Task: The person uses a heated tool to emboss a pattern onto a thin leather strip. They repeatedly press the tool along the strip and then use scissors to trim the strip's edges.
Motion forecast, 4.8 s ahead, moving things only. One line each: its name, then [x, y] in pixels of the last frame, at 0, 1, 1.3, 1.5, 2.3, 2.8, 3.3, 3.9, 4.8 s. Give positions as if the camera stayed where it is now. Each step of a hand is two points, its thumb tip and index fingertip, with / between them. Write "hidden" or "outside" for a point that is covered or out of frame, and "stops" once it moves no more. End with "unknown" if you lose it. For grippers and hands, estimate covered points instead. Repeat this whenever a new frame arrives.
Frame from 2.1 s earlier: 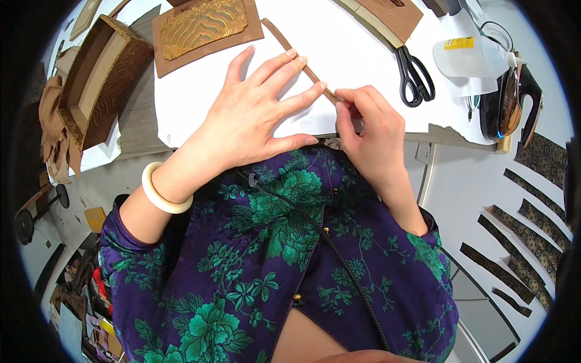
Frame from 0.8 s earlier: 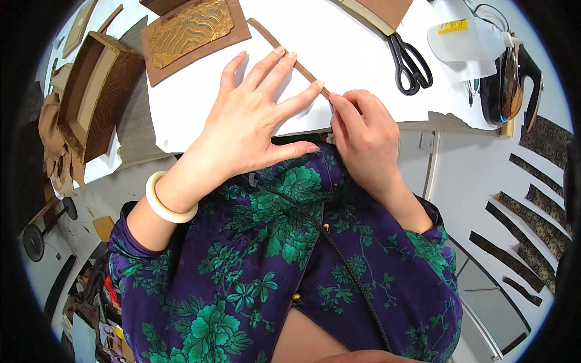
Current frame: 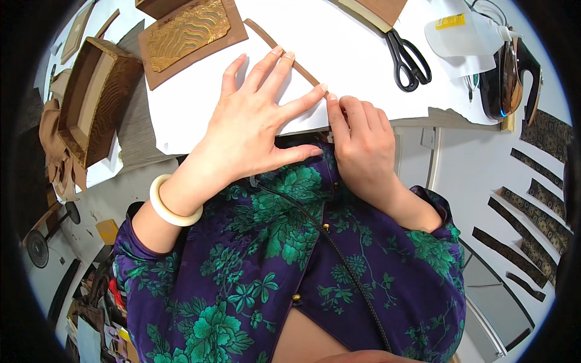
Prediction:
right hand: [335, 124]/[335, 98] [325, 104]/[334, 94] [332, 101]/[339, 98] [334, 102]/[341, 98] [332, 100]/[340, 94] [334, 101]/[339, 93] [338, 114]/[335, 98] [333, 123]/[335, 100] [331, 106]/[338, 97]

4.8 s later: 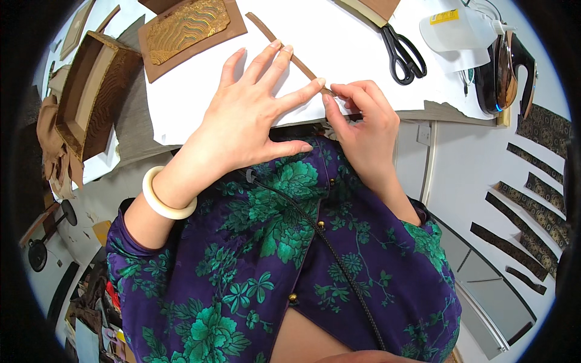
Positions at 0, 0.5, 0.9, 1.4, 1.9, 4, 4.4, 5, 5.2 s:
thin brown leather strip: [290, 54] [291, 55] [290, 55] [291, 55] [290, 56] [283, 44] stops
left hand: [302, 141]/[322, 82] [303, 140]/[322, 82] [301, 136]/[318, 79] [304, 141]/[323, 80] [303, 133]/[316, 76] [281, 142]/[310, 83] [277, 138]/[304, 81] unknown
right hand: [327, 100]/[334, 91] [333, 111]/[334, 102] [333, 125]/[335, 101] stops

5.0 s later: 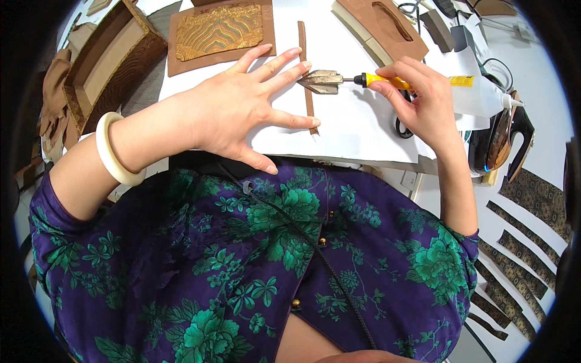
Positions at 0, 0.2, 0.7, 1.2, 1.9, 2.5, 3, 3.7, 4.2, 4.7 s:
yellow-handled mini iron: [361, 80] [359, 79] [359, 92] [360, 99] [361, 94] [361, 107] [362, 114] [358, 74] [350, 43] [345, 28]
right hand: [372, 85]/[383, 76] [370, 84]/[381, 78] [372, 95]/[379, 86] [379, 102]/[382, 94] [378, 99]/[380, 90] [376, 113]/[380, 106] [376, 119]/[383, 117] [371, 79]/[380, 79] [362, 45]/[370, 47] [357, 29]/[366, 28]

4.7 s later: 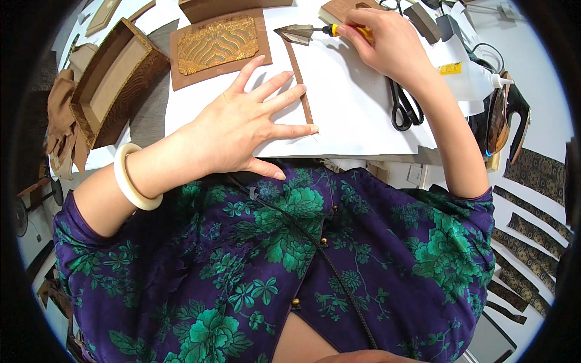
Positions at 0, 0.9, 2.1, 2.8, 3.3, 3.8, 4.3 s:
yellow-handled mini iron: [330, 30] [351, 91] [351, 15] [358, 106] [357, 116] [355, 127] [350, 139]
right hand: [341, 30]/[350, 28] [365, 95]/[373, 92] [360, 18]/[368, 19] [370, 109]/[378, 108] [369, 121]/[379, 120] [367, 134]/[377, 138] [364, 149]/[372, 151]

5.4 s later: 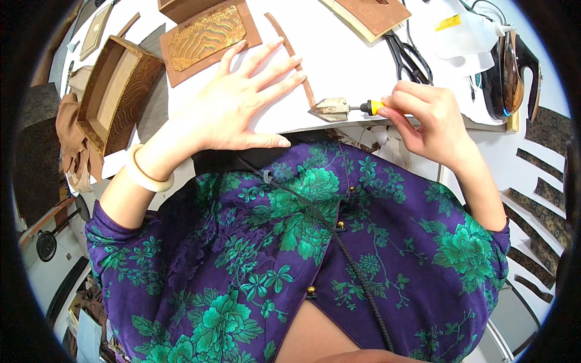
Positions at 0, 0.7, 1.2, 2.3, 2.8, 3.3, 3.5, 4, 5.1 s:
thin brown leather strip: [295, 60] [291, 61] [290, 69] [294, 98] [241, 113] [237, 140] [239, 140] [236, 150] [233, 124]
yellow-handled mini iron: [368, 107] [390, 80] hidden hidden hidden hidden hidden hidden hidden
black scissors: [393, 42] [393, 42] [393, 42] [394, 44] [426, 120] [344, 176] [342, 176] [342, 174] [294, 87]
left hand: [284, 141]/[302, 73] [281, 109]/[301, 76] [304, 97]/[308, 87] [276, 99]/[288, 102] [228, 120]/[242, 111] [235, 118]/[246, 119] [239, 117]/[246, 121] [239, 118]/[247, 122] [222, 116]/[220, 80]
right hand: [386, 108]/[392, 106] [413, 80]/[417, 75] unknown

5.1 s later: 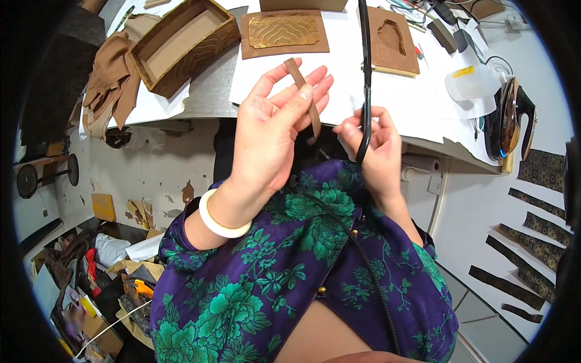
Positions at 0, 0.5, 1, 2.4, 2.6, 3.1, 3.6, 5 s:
thin brown leather strip: [308, 98] [296, 91] [309, 105] [328, 113] [330, 118] [311, 104] [286, 94] [252, 87]
black scissors: [368, 83] [370, 57] [372, 59] [372, 59] [372, 59] [371, 58] [374, 62] [374, 130]
left hand: [311, 83]/[303, 61] [278, 59]/[295, 56] [292, 70]/[311, 69] [282, 102]/[301, 102] [289, 107]/[305, 108] [293, 108]/[301, 104] [257, 100]/[271, 93] [222, 97]/[243, 84]
right hand: [340, 127]/[355, 112] [363, 90]/[384, 86] [317, 136]/[309, 130] [336, 123]/[332, 113] [340, 119]/[332, 118] [367, 92]/[378, 86] [381, 96]/[391, 87] [383, 170]/[399, 140]

